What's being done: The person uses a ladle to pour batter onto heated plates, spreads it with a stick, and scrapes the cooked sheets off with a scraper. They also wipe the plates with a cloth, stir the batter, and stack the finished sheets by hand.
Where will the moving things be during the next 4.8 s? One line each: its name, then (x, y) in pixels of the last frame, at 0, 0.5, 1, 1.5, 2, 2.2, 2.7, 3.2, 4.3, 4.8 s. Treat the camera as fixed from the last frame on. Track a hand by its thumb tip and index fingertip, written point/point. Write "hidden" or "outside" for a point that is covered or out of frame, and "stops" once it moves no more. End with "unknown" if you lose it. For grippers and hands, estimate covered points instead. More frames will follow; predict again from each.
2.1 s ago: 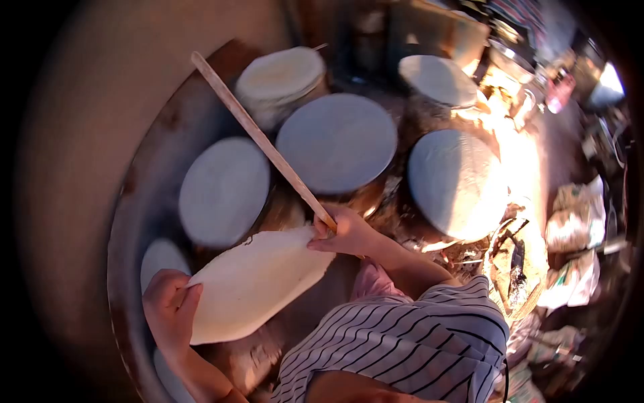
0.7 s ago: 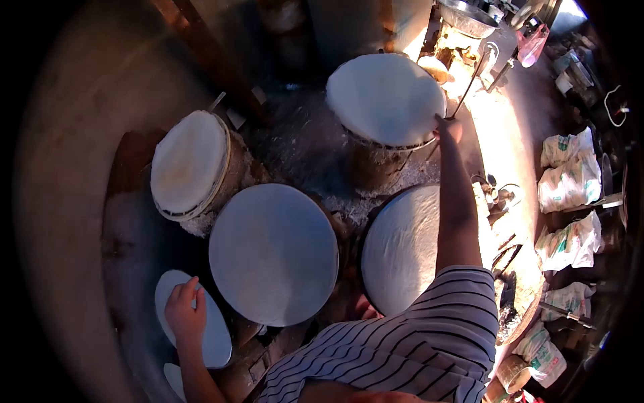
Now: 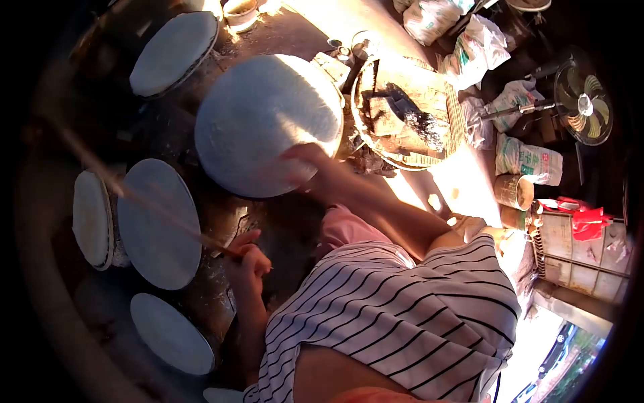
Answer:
long wooden spreading stick: (146, 199) (165, 215) (219, 377) outside outside outside outside outside outside outside
round cooked sheet: (223, 396) (223, 396) (223, 396) (223, 396) (223, 396) (223, 396) (223, 396) (223, 396) outside outside
small dark scraper: hidden (389, 92) (358, 218) (301, 376) outside outside outside outside outside outside
left hand: (255, 247)/(257, 232) (289, 231)/(284, 215) (304, 354)/(294, 347) outside outside outside outside outside outside outside
right hand: (287, 181)/(283, 158) (402, 114)/(412, 110) (318, 112)/(321, 108) (276, 387)/(278, 386) outside outside outside outside outside outside

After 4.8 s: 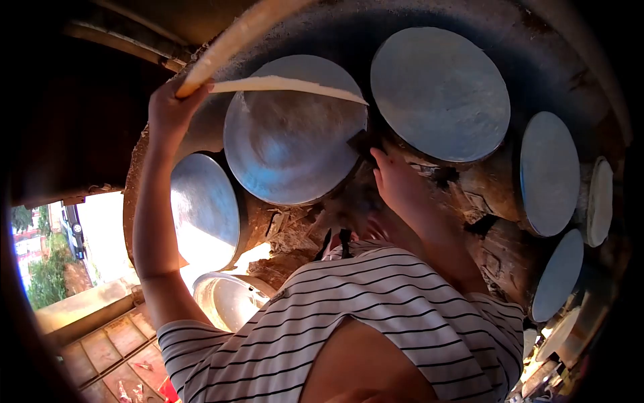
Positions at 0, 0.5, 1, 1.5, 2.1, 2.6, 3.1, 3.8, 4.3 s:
long wooden spreading stick: (247, 28) outside hidden hidden hidden hidden (601, 197) (476, 160) (518, 182)
round cooked sheet: (282, 85) (271, 41) outside (523, 168) hidden (602, 205) stops
small dark scraper: (364, 146) (357, 97) (469, 71) (556, 253) (604, 255) (607, 245) (608, 253) (520, 194) (519, 310)
left hand: (210, 87)/(206, 81) (211, 8)/(204, 6) outside (604, 157)/(604, 141) unknown
right hand: (379, 170)/(375, 151) (370, 109)/(368, 95) (437, 80)/(444, 64) (541, 252)/(544, 259) (612, 249)/(610, 253) (603, 243)/(602, 244) (604, 245)/(600, 250) (525, 204)/(526, 190) (510, 318)/(522, 311)

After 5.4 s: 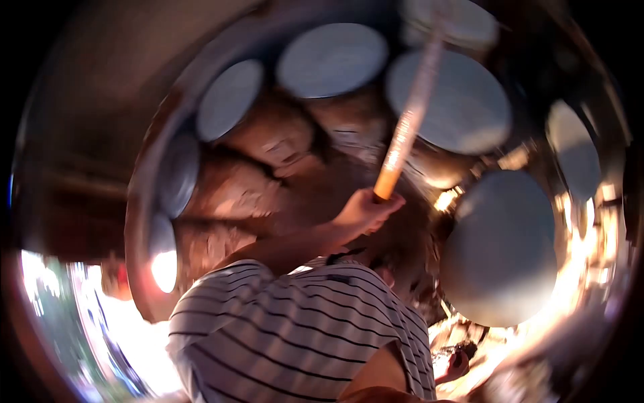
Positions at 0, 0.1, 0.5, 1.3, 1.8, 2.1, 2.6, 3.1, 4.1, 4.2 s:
long wooden spreading stick: (413, 116) (358, 101) (152, 176) (122, 189) (121, 193) (120, 218) (124, 262) (126, 244) (134, 319) (138, 332)
dark wiping cloth: (463, 352) (466, 310) (205, 175) (180, 138) (187, 145) (178, 148) (176, 219) (161, 192) (156, 240) (151, 245)
left hand: (399, 203)/(399, 204) (356, 195)/(357, 196) (185, 204)/(189, 203) (152, 185)/(154, 183) (154, 185)/(156, 184) (153, 202)/(154, 201) (153, 233)/(154, 231) (155, 221)/(156, 220) (154, 292)/(155, 290) (157, 300)/(158, 298)
right hand: (465, 331)/(478, 328) (460, 308)/(471, 301) (212, 178)/(206, 170) (181, 141)/(183, 136) (188, 150)/(189, 141) (172, 146)/(175, 142) (179, 213)/(180, 215) (164, 188)/(162, 191) (156, 235)/(153, 237) (154, 245)/(151, 247)

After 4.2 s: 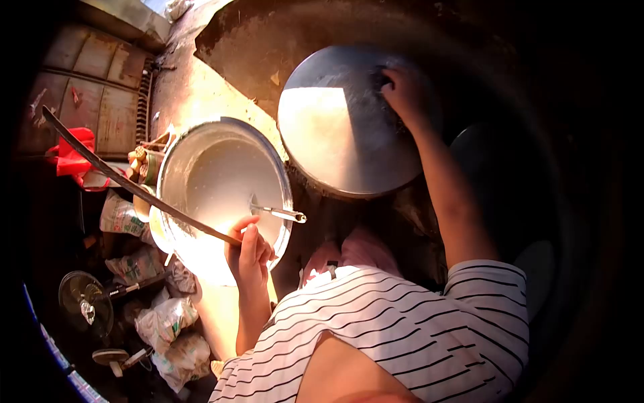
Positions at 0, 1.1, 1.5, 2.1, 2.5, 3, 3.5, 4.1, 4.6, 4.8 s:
long wooden spreading stick: (136, 189) (151, 177) (461, 332) outside outside (394, 292) (268, 230) (247, 215) (260, 236) (241, 235)
dark wiping cloth: (384, 81) (362, 212) (343, 366) (261, 390) hidden hidden hidden hidden hidden hidden
metal ladle: (274, 211) (274, 211) (274, 211) (274, 211) (274, 211) (274, 211) (262, 234) (231, 230) (246, 222) (220, 231)
left hand: (249, 226)/(255, 218) (242, 215)/(248, 208) (388, 346)/(395, 347) outside outside (292, 269)/(290, 248) (276, 245)/(262, 237) (227, 237)/(225, 227) (241, 218)/(241, 229) (213, 237)/(213, 250)
right hand: (384, 93)/(379, 80) (367, 212)/(364, 214) (343, 370)/(346, 368) (260, 394)/(263, 396) outside (354, 330)/(352, 320) (303, 249)/(298, 237) (284, 241)/(276, 226) (277, 256)/(271, 241) (278, 268)/(265, 250)

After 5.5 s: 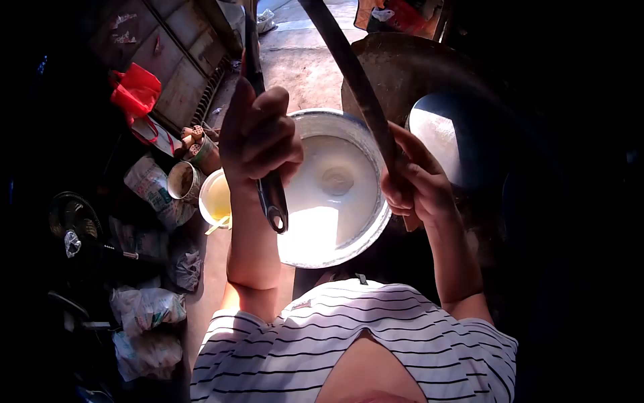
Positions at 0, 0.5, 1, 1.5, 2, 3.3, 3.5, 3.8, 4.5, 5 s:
long wooden spreading stick: (362, 91) (356, 180) (470, 168) (492, 195) (495, 170) (481, 134) (493, 149) (489, 141) (475, 131) (472, 132)
metal ladle: (256, 86) (300, 160) (475, 131) (487, 155) (464, 128) (429, 93) (433, 98) (444, 107) (430, 118) (426, 106)
left hand: (238, 78)/(246, 114) (300, 161)/(288, 176) (482, 128)/(472, 139) (493, 158)/(497, 155) (470, 140)/(470, 125) (446, 105)/(437, 91) (448, 113)/(440, 97) (461, 118)/(453, 102) (457, 127)/(448, 111) (459, 120)/(446, 103)
right hand: (403, 159)/(379, 126) (379, 215)/(370, 204) (454, 235)/(466, 223) (481, 214)/(484, 207) (487, 195)/(494, 183) (482, 161)/(484, 150) (495, 176)/(495, 166) (491, 166)/(490, 157) (478, 164)/(476, 152) (484, 158)/(482, 147)

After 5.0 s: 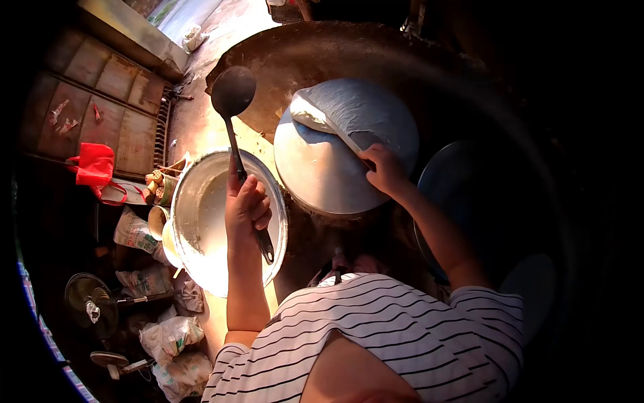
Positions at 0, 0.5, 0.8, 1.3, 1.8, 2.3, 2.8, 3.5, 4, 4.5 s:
long wooden spreading stick: (342, 136) (332, 134) (322, 136) (334, 148) (345, 151) (348, 188) (294, 225) (355, 229) (386, 205) (394, 177)
metal ladle: (236, 156) (227, 158) (228, 155) (233, 163) (272, 208) (190, 199) (169, 215) (191, 211) (240, 195) (296, 189)
left hand: (249, 178)/(239, 154) (246, 178)/(228, 156) (249, 175)/(231, 154) (253, 187)/(232, 162) (282, 234)/(270, 206) (208, 237)/(194, 203) (181, 243)/(172, 212) (202, 243)/(194, 209) (249, 228)/(241, 190) (300, 227)/(294, 187)
right hand: (370, 165)/(362, 152) (375, 156)/(366, 146) (366, 156)/(356, 149) (378, 157)/(366, 150) (392, 167)/(379, 159) (369, 245)/(368, 229) (288, 239)/(296, 234) (352, 257)/(361, 243) (389, 249)/(388, 241) (397, 208)/(399, 192)

